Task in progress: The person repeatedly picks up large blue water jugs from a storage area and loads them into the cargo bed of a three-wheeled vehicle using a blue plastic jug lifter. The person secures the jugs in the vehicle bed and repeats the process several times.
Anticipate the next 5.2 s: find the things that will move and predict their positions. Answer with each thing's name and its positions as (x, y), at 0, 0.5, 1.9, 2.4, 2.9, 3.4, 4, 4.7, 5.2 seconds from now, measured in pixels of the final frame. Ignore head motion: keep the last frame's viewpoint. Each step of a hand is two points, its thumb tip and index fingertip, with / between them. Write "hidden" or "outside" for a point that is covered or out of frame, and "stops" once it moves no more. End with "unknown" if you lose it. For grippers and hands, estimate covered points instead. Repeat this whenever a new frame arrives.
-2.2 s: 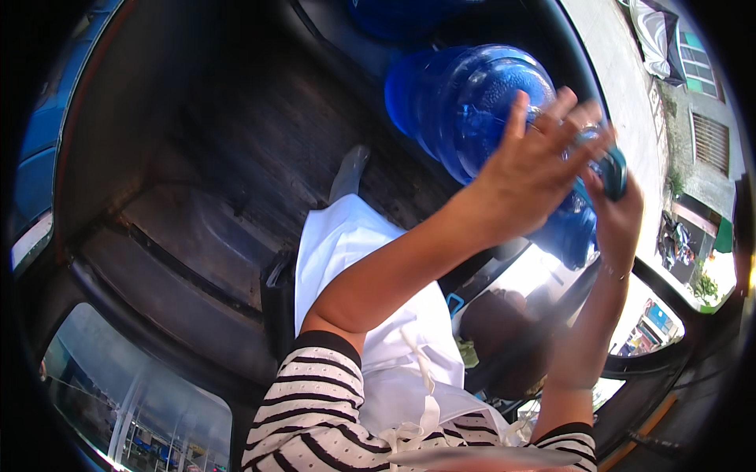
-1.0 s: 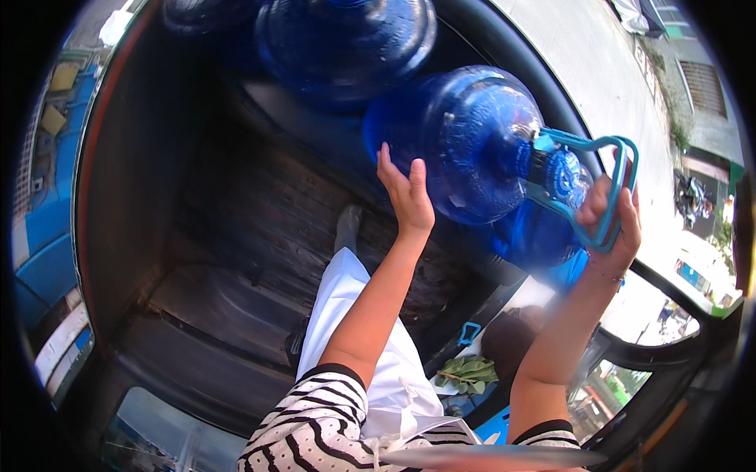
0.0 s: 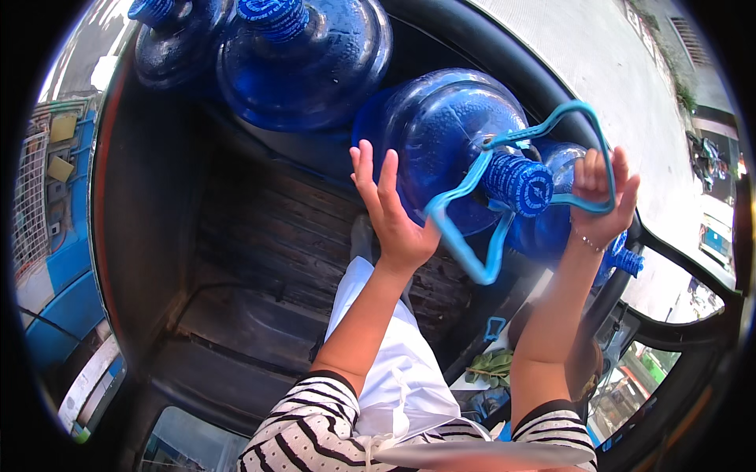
blue plastic jug lifter: (514, 183) (500, 203) (548, 171) (370, 271) (478, 250) (516, 272) (481, 230) (474, 231) (541, 293)
large blue water jug: (446, 147) (437, 162) (447, 134) stops
large blue water jug: (550, 218) (550, 218) (550, 218) (552, 201) (547, 203) (542, 204) (540, 196) stops
large blue water jug: (606, 257) (606, 257) (606, 257) (606, 257) (606, 257) (606, 257) (606, 257) (606, 257) (566, 238)
left hand: (423, 193)/(373, 154) (380, 201)/(372, 162) (523, 211)/(546, 185) (366, 328)/(372, 322) (480, 252)/(476, 243) (524, 271)/(492, 257) (498, 223)/(488, 202) (479, 237)/(469, 220) (545, 286)/(537, 270)
right hand: (627, 175)/(606, 139) (568, 181)/(503, 182) (596, 197)/(593, 164) (601, 219)/(617, 217) (597, 217)/(617, 215) (623, 277)/(622, 268) (584, 229)/(610, 200) (624, 267)/(653, 268) (604, 270)/(613, 265)

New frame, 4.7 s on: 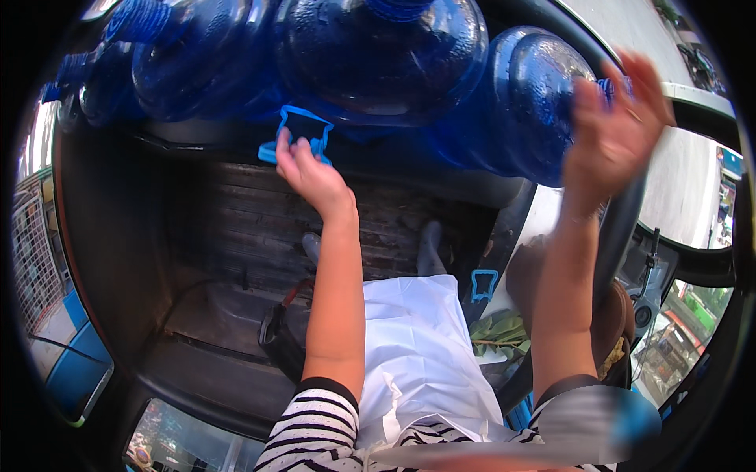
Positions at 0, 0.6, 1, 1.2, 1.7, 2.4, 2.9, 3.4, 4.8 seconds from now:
blue plastic jug lifter: (299, 136) (494, 216) (518, 213) (521, 194) (439, 222) (428, 322) (387, 319) (430, 349) (392, 416)
large blue water jug: (529, 106) (505, 120) (489, 101) (470, 90) (435, 74) (435, 74) (435, 74) hidden hidden
left hand: (300, 139)/(296, 126) (492, 201)/(478, 181) (524, 196)/(515, 174) (514, 184)/(512, 180) (439, 252)/(433, 205) (412, 335)/(415, 315) (391, 337)/(384, 318) (418, 361)/(422, 344) (378, 430)/(389, 427)
right hand: (561, 62)/(640, 45) (566, 130)/(585, 121) (577, 89)/(585, 78) (580, 71)/(593, 60) (505, 250)/(529, 229) (516, 377)/(540, 379) (515, 375)/(542, 377) (519, 373)/(544, 376) (406, 409)/(410, 407)

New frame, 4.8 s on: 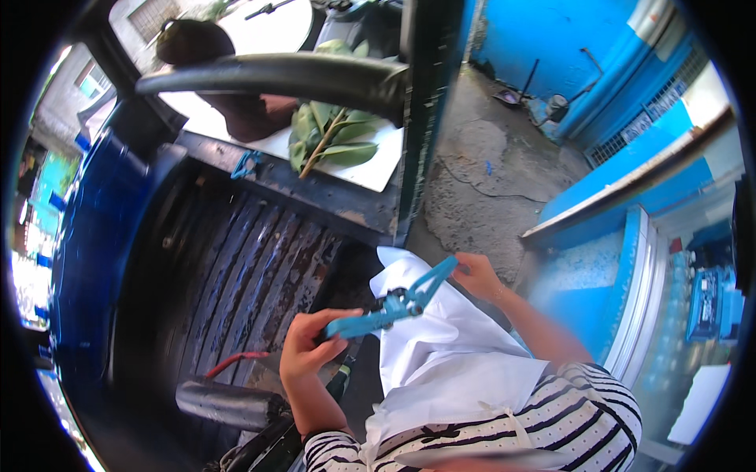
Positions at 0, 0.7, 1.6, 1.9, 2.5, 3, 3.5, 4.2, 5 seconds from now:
blue plastic jug lifter: (396, 307) (561, 193) (592, 103) (614, 96) (637, 109) (674, 168) (697, 217) (698, 281) (685, 365)
left hand: (342, 343)/(352, 312) (527, 187)/(529, 171) (581, 81)/(585, 83) (602, 77)/(603, 78) (633, 90)/(634, 95) (669, 152)/(672, 163) (696, 215)/(696, 222) (698, 275)/(696, 280) (686, 361)/(683, 367)
right hand: (448, 277)/(442, 265) (607, 204)/(590, 205) (607, 124)/(604, 123) (624, 104)/(622, 103) (642, 126)/(641, 127) (678, 178)/(679, 185) (696, 215)/(697, 223) (698, 280)/(696, 283) (687, 360)/(684, 365)

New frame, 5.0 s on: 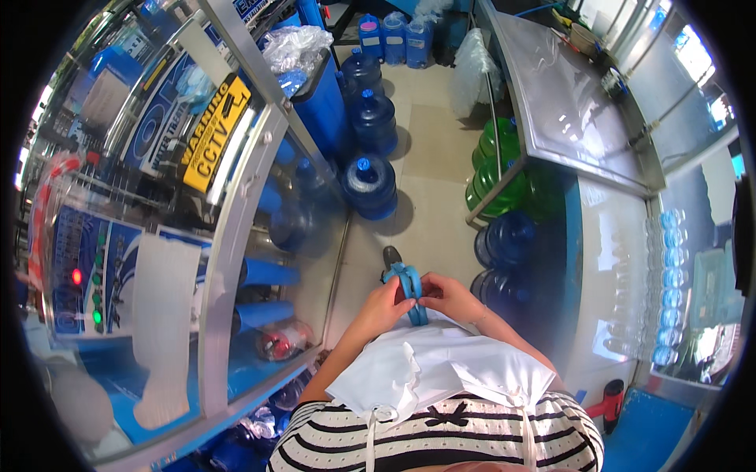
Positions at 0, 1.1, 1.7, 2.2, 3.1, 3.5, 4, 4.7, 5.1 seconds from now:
blue plastic jug lifter: (408, 289) (416, 75) (399, 79) (381, 82) (372, 109) (379, 109) (412, 139) (390, 116) (374, 105)
large blue water jug: (373, 123) (373, 123) (373, 123) (373, 123) (374, 116) (385, 114) (395, 141) (384, 124) (382, 113)
left hand: (411, 300)/(406, 284) (411, 78)/(404, 79) (394, 77)/(387, 82) (377, 92)/(373, 95) (366, 121)/(363, 122) (373, 108)/(375, 115) (421, 134)/(420, 140) (395, 109)/(396, 110) (375, 103)/(375, 103)
right hand: (419, 302)/(416, 289) (426, 79)/(422, 77) (414, 83)/(410, 80) (394, 76)/(387, 74) (365, 101)/(367, 110) (374, 112)/(380, 115) (422, 145)/(423, 148) (401, 126)/(401, 128) (377, 108)/(380, 111)

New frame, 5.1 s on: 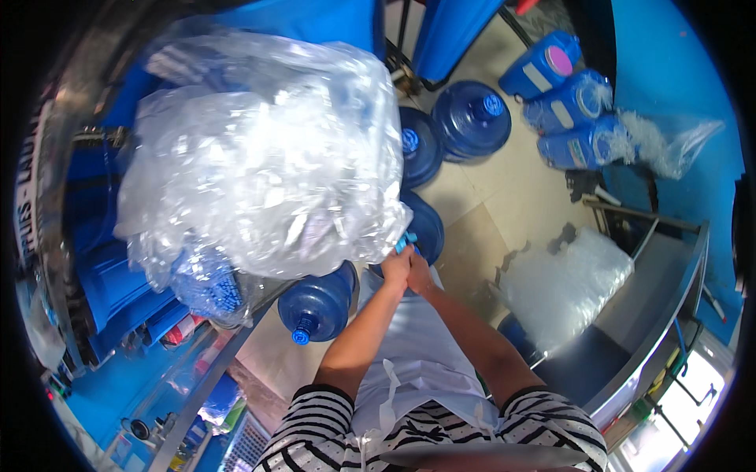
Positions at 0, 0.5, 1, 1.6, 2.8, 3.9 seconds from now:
blue plastic jug lifter: (405, 244) (405, 324) (401, 397) (331, 461) outside outside
large blue water jug: (416, 232) (398, 290) (385, 351) (329, 436) (229, 463) outside
left hand: (409, 245)/(408, 244) (417, 337)/(416, 330) (413, 417)/(408, 404) outside outside outside
right hand: (401, 259)/(403, 260) (411, 339)/(415, 337) (411, 405)/(427, 392) (336, 450)/(346, 442) (221, 469)/(223, 465) outside

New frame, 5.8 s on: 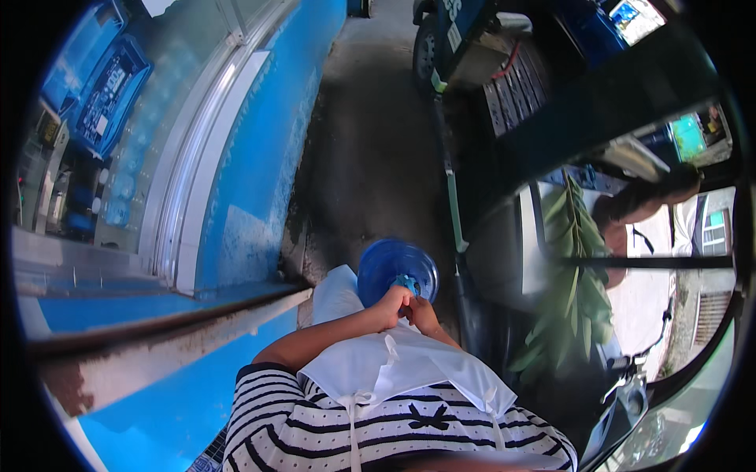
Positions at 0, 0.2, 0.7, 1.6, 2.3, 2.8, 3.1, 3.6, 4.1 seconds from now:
blue plastic jug lifter: (406, 286) (406, 221) (465, 117) (502, 81) (510, 87) (503, 88) (494, 90) (493, 92) (563, 72)
large blue water jug: (397, 271) (398, 214) (453, 95) (490, 79) (494, 80) (509, 92) (503, 96) (503, 99) (566, 76)
left hand: (407, 306)/(406, 304) (415, 237)/(413, 237) (464, 132)/(460, 128) (488, 79)/(497, 76) (502, 81)/(509, 87) (493, 77)/(499, 79) (487, 74)/(489, 76) (483, 77)/(483, 79) (552, 60)/(552, 62)
right hand: (408, 298)/(402, 311) (416, 234)/(408, 245) (467, 128)/(459, 132) (504, 78)/(508, 84) (502, 80)/(504, 87) (494, 75)/(492, 78) (482, 76)/(479, 79) (487, 76)/(481, 82) (563, 57)/(559, 67)

